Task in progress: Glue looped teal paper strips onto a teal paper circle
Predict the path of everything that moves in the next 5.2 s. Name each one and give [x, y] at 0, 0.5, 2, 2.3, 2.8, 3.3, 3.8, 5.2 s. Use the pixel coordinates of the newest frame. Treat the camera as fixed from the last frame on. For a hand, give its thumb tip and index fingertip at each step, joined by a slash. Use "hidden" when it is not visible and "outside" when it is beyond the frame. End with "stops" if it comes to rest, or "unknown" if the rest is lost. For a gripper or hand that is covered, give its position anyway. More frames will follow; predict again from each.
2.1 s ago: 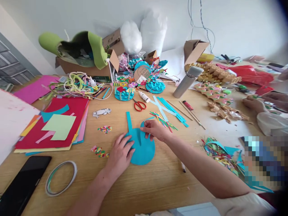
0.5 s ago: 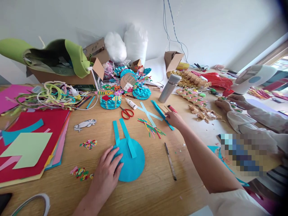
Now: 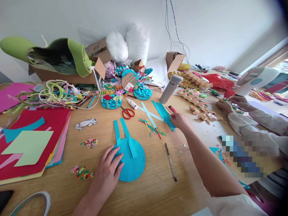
teal paper strip: hidden hidden [169, 116] [169, 117] [172, 118] [121, 162] [110, 150] [121, 136]
left hand: [122, 161]/[124, 155] [122, 162]/[124, 155] [122, 162]/[124, 155] [121, 161]/[124, 155] [122, 161]/[125, 155] [112, 159]/[119, 162] [118, 156]/[116, 165] [122, 162]/[124, 159]
right hand: [172, 118]/[170, 116] [166, 122]/[166, 123] [173, 127]/[171, 127] [174, 131]/[170, 132] [175, 120]/[174, 122] [131, 174]/[132, 175] [123, 178]/[126, 182] [130, 151]/[125, 145]

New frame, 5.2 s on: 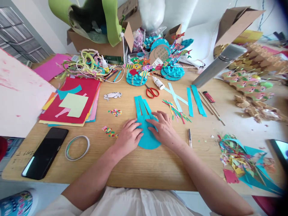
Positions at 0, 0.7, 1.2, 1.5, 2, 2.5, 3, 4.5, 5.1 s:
teal paper strip: [148, 110] [149, 112] [150, 113] [151, 113] [151, 113] [151, 114] [153, 113] stops
left hand: [142, 133]/[144, 131] [143, 133]/[145, 129] [143, 133]/[145, 129] [143, 133]/[146, 129] [145, 133]/[147, 127] [152, 137]/[152, 130] [151, 138]/[152, 130] [152, 137]/[153, 131] [142, 129]/[146, 127]
right hand: [150, 126]/[146, 121] [151, 126]/[147, 120] [152, 127]/[149, 120] [152, 127]/[149, 120] [156, 123]/[153, 118] [158, 126]/[154, 121] [157, 127]/[155, 120] [160, 126]/[156, 121] [158, 126]/[149, 125]

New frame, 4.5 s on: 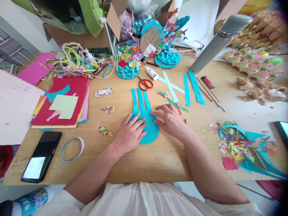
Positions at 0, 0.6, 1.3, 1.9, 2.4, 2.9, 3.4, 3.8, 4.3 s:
teal paper strip: [187, 90] [187, 90] [187, 90] [187, 90] [187, 89] [186, 88] [175, 84] [130, 111] [127, 104]
left hand: [146, 132]/[147, 125] [135, 125]/[139, 123] [136, 129]/[140, 126] [136, 128]/[142, 124] [135, 126]/[140, 123] [134, 126]/[140, 122] [126, 115]/[132, 114] [114, 104]/[119, 106] [126, 106]/[125, 110]
right hand: [154, 120]/[150, 115] [152, 120]/[143, 120] [148, 123]/[143, 120] [163, 109]/[158, 105] [191, 107]/[189, 109] [193, 104]/[191, 106] [179, 89]/[176, 90] [142, 122]/[141, 124] [145, 117]/[145, 122]

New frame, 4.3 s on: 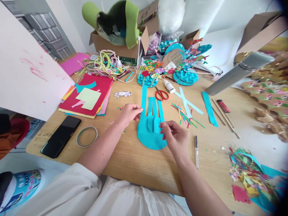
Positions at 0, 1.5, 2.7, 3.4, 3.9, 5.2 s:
left hand: [143, 110]/[142, 113] [137, 127]/[146, 128] stops
right hand: [162, 122]/[160, 127] [150, 135]/[143, 131] [166, 125]/[168, 116] [164, 127]/[167, 118] [164, 126]/[167, 118] [158, 124]/[164, 115]

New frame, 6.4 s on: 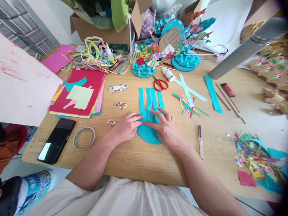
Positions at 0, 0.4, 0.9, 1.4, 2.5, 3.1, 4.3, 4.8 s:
right hand: [157, 125]/[142, 122] [156, 125]/[143, 123] [167, 119]/[152, 116] [166, 120]/[152, 119] [163, 123]/[149, 122] [167, 120]/[154, 121] [162, 122]/[149, 120] [159, 126]/[145, 123]

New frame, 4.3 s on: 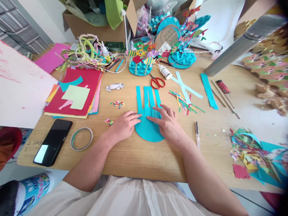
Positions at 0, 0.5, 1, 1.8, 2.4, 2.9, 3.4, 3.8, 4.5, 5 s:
right hand: [160, 120]/[147, 118] [157, 123]/[143, 122] [155, 124]/[142, 123] [155, 122]/[143, 119] [175, 116]/[167, 113] [173, 115]/[163, 112] [167, 122]/[154, 120] [167, 123]/[153, 120] [167, 122]/[154, 120] [171, 119]/[160, 117]

